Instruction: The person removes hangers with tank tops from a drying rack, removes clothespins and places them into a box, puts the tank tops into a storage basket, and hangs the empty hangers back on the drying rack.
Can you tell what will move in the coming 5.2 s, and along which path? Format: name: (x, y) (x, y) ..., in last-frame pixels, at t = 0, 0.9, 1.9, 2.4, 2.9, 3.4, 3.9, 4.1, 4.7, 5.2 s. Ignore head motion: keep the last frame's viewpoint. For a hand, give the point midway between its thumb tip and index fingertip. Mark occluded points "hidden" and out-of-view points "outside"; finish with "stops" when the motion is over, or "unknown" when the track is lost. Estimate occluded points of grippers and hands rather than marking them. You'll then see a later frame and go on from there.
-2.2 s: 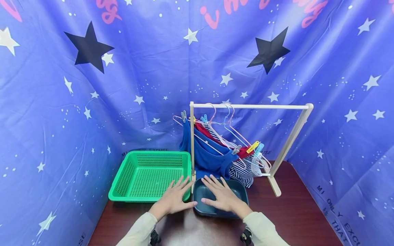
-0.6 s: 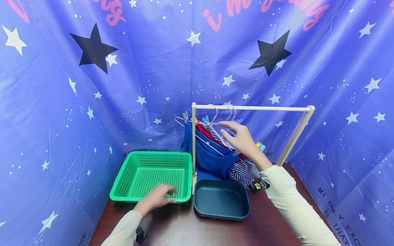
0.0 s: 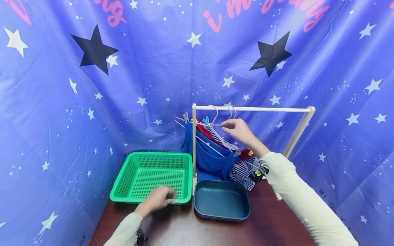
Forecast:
pink wire hanger: (210, 133) (210, 133) (211, 133) (214, 134) (220, 136) (223, 139) (233, 145) (237, 147) (244, 149) (247, 149)
blue tank top: (211, 156) (211, 156) (211, 158) (213, 158) (215, 157) (218, 158) (222, 160) (223, 161) (225, 158) (225, 157)
gray clothespin: (186, 118) (186, 118) (187, 118) (189, 117) (193, 120) (197, 123) (202, 127) (206, 127) (214, 125) (217, 124)
right hand: (226, 127) (221, 136) (226, 136) (226, 135) (231, 135) (235, 138) (244, 145) (248, 148) (257, 147) (262, 146)

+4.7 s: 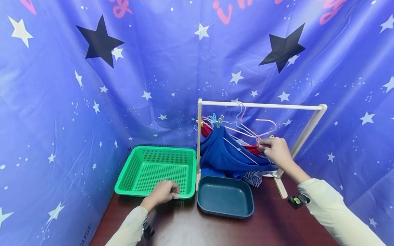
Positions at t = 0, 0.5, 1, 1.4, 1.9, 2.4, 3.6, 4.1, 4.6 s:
pink wire hanger: (251, 148) (255, 148) (254, 148) (242, 147) (229, 147) (223, 146) (220, 148) (217, 149) (215, 149)
blue tank top: (232, 157) (233, 157) (232, 157) (228, 159) (220, 162) (218, 166) (216, 168) stops
gray clothespin: (220, 122) (224, 121) (219, 127) (202, 136) (190, 144) (187, 144) (184, 147) (182, 151) (181, 153)
left hand: (184, 197) (184, 196) (183, 196) (183, 196) (183, 196) (183, 197) (187, 147) stops
right hand: (265, 145) (270, 145) (268, 145) (255, 146) (243, 145) (237, 144) (233, 146) (230, 146) (222, 145)

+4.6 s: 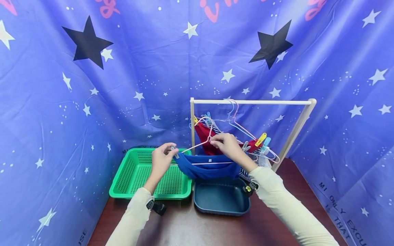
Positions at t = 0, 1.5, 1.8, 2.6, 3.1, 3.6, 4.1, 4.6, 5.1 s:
left hand: (182, 148) (178, 152) (177, 152) (177, 152) (176, 152) (176, 152) (173, 151) (172, 151) (180, 154)

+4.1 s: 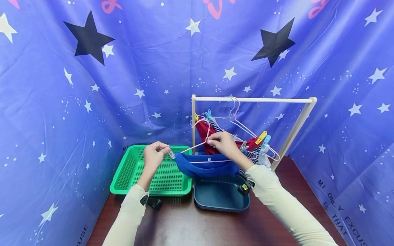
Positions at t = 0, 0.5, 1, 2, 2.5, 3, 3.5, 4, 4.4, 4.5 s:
gray clothespin: (171, 154) (172, 155) (178, 156) (195, 167) (203, 172) (212, 171) hidden hidden hidden hidden
left hand: (174, 148) (174, 149) (181, 151) (199, 162) (210, 168) (221, 172) (232, 178) (239, 191) (239, 195) (241, 196)

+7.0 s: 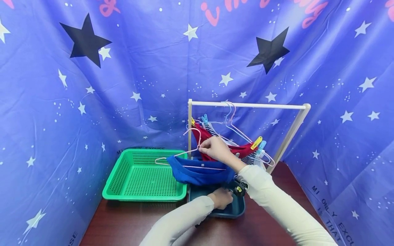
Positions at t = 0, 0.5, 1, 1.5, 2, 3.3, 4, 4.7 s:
pink wire hanger: (199, 154) (201, 159) (198, 160) stops
blue tank top: (201, 173) (201, 175) (193, 172) stops
gray clothespin: (237, 156) (234, 168) (230, 180) hidden hidden (225, 184) (226, 181) (222, 182)
left hand: (232, 205) (231, 204) (232, 187) (240, 182) (239, 184) (233, 180) (231, 178) (229, 180)
right hand: (204, 150) (208, 156) (205, 155) stops

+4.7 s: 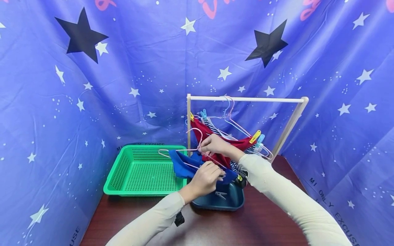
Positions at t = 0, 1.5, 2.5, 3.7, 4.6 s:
pink wire hanger: (196, 156) (202, 147) (204, 147) (203, 141) (204, 143)
blue tank top: (191, 167) (204, 164) (206, 164) (205, 160) (206, 160)
gray clothespin: (222, 176) hidden hidden hidden (210, 192)
left hand: (228, 174) (221, 189) (220, 189) (218, 188) (214, 191)
right hand: (204, 151) (209, 142) (210, 141) (209, 136) (210, 136)

